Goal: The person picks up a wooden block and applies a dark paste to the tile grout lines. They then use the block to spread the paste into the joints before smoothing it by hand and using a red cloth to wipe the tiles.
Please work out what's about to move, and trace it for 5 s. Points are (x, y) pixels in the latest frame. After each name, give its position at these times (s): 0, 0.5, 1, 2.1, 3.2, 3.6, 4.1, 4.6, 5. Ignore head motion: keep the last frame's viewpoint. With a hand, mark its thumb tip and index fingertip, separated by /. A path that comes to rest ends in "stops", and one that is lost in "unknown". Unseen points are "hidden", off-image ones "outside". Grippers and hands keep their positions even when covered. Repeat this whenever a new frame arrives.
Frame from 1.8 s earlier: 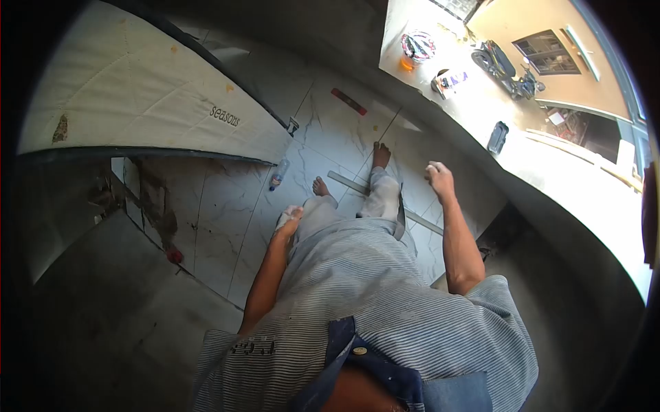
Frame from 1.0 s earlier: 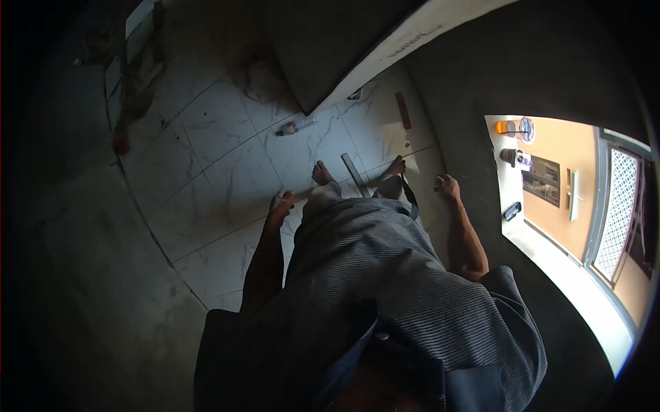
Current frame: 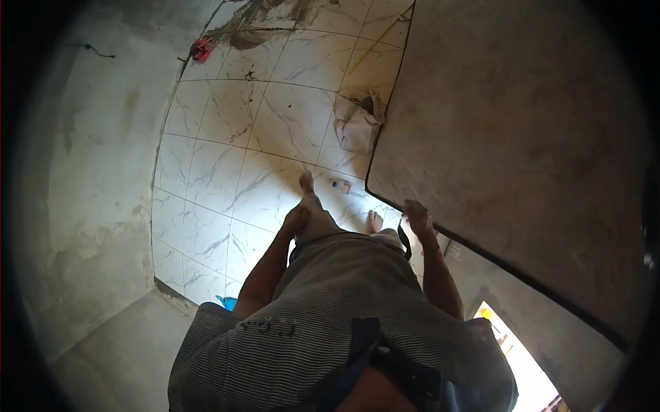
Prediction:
round grinding disc: hidden hidden hidden hidden (354, 100) (316, 80) (302, 81) (261, 65) (235, 65)
left hand: (309, 206)/(307, 207) (227, 140)/(228, 144) (275, 87)/(273, 87) (277, 93)/(278, 92) (279, 91)/(279, 90) (284, 87)/(284, 84) (286, 76)/(280, 78) (257, 60)/(261, 66) (235, 62)/(239, 65)
right hand: (405, 206)/(404, 206) (367, 193)/(366, 194) (351, 114)/(350, 117) (363, 99)/(365, 99) (356, 98)/(360, 103) (320, 80)/(322, 83) (306, 79)/(308, 82) (263, 64)/(270, 63) (236, 65)/(236, 61)

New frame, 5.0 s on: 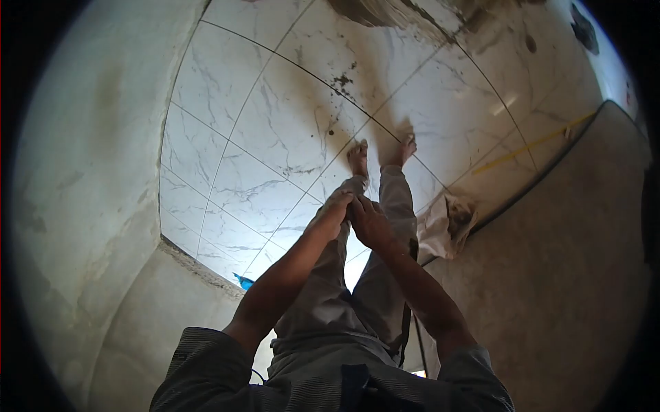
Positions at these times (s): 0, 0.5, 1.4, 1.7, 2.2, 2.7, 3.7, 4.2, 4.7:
round grinding disc: (352, 210) (415, 103) (438, 20) (444, 22) (442, 26) (440, 24) (483, 72) (480, 71) (473, 78)
left hand: (353, 190)/(356, 186) (365, 131)/(371, 138) (416, 21)/(418, 10) (418, 25)/(422, 13) (428, 23)/(431, 13) (432, 23)/(434, 19) (443, 69)/(452, 61) (389, 50)/(394, 44) (384, 58)/(390, 48)
right hand: (354, 214)/(354, 193) (419, 102)/(416, 94) (442, 23)/(443, 20) (446, 24)/(449, 22) (443, 27)/(444, 25) (444, 30)/(443, 23) (484, 69)/(486, 72) (475, 72)/(479, 63) (466, 78)/(479, 72)

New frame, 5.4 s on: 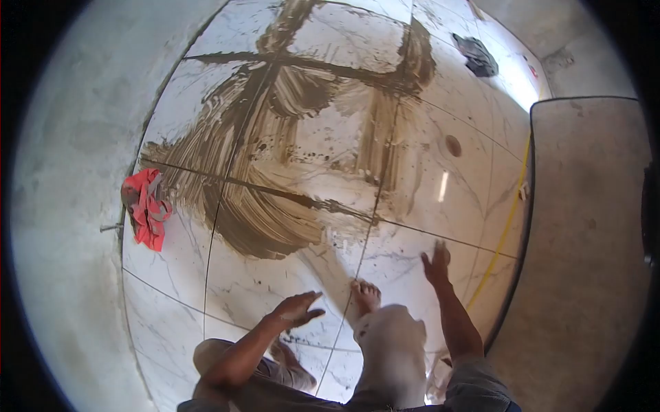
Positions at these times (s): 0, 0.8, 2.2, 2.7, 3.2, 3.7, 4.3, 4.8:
long wooden block: (475, 9) (475, 9) (475, 9) (475, 9) (475, 9) (477, 11) outside outside
left hand: (323, 311)/(320, 291) (212, 407)/(218, 385) (540, 30)/(530, 38) outside outside (523, 13)/(521, 18) (525, 29)/(525, 37) outside
right hand: (421, 254)/(437, 239) (538, 343)/(533, 340) (590, 100)/(584, 99) (597, 97)/(594, 101) (536, 23)/(535, 28) (475, 15)/(481, 15) outside outside

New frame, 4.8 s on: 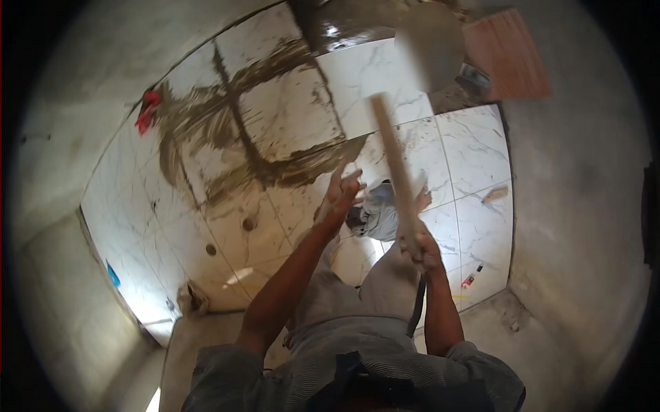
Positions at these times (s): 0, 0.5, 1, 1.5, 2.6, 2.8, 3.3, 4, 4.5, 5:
long wooden block: (396, 173) (261, 223) (275, 201) (224, 210) (227, 215) (199, 216) (168, 211) (195, 178) (220, 159) (219, 163)
left hand: (354, 178)/(344, 159) (269, 218)/(274, 217) (285, 209)/(296, 210) (224, 224)/(232, 227) (209, 243)/(214, 232) (182, 251)/(182, 228) (156, 244)/(157, 224) (180, 196)/(184, 178) (204, 174)/(210, 161) (205, 169)/(212, 164)
right hand: (425, 229)/(409, 216) (290, 257)/(292, 231) (282, 231)/(295, 210) (222, 241)/(236, 226) (226, 212)/(232, 211) (196, 217)/(208, 214) (165, 216)/(177, 212) (191, 180)/(202, 179) (215, 161)/(229, 160) (218, 160)/(228, 156)

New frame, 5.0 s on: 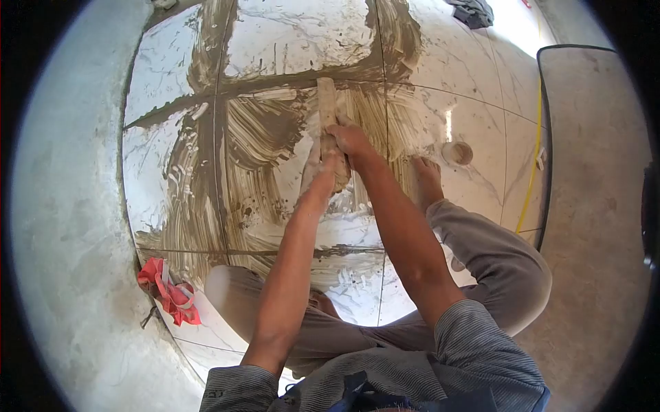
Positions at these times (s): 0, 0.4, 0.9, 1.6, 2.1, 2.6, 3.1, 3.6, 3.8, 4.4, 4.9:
long wooden block: (330, 129) (339, 123) (372, 133) (375, 124) (379, 131) (376, 114) (365, 129) (366, 164) (370, 154) (368, 154) (366, 163)
left hand: (334, 146)/(329, 134) (345, 139)/(340, 129) (368, 147)/(368, 135) (370, 137)/(383, 134) (368, 147)/(383, 144) (369, 130)/(380, 128) (327, 58)/(319, 40) (324, 50)/(322, 36) (324, 49)/(321, 34) stops
right hand: (324, 128)/(325, 106) (336, 118)/(337, 109) (365, 120)/(377, 106) (367, 123)/(368, 121) (366, 125)/(372, 118) (364, 114)/(363, 93) (368, 126)/(376, 113) (368, 114)/(370, 108) (372, 104)/(372, 96) (370, 104)/(369, 100) (361, 135)/(374, 118)

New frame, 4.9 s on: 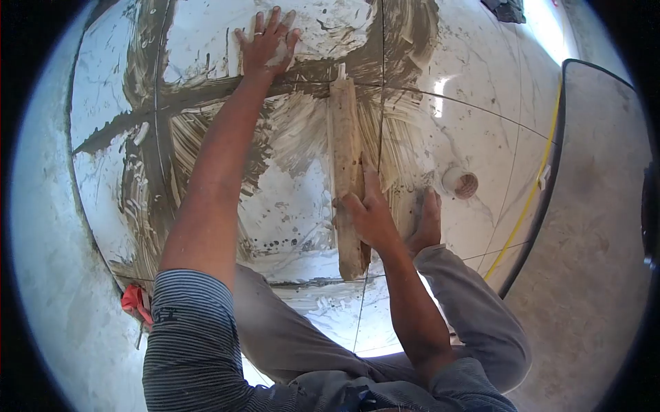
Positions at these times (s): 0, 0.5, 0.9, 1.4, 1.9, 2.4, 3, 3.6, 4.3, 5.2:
long wooden block: (349, 175) (379, 98) (461, 81) (461, 81) (461, 81) (461, 81) (461, 81) (461, 81) hidden hidden
left hand: (297, 33)/(288, 13) (295, 29)/(290, 7) (293, 28)/(278, 5) (295, 28)/(280, 6) (261, 7)/outside (261, 13)/outside (262, 7)/outside (264, 10)/outside (259, 10)/outside (260, 8)/outside
right hand: (345, 190)/(366, 155) (374, 128)/(391, 98) (369, 27)/(392, 9) outside outside outside outside outside outside outside

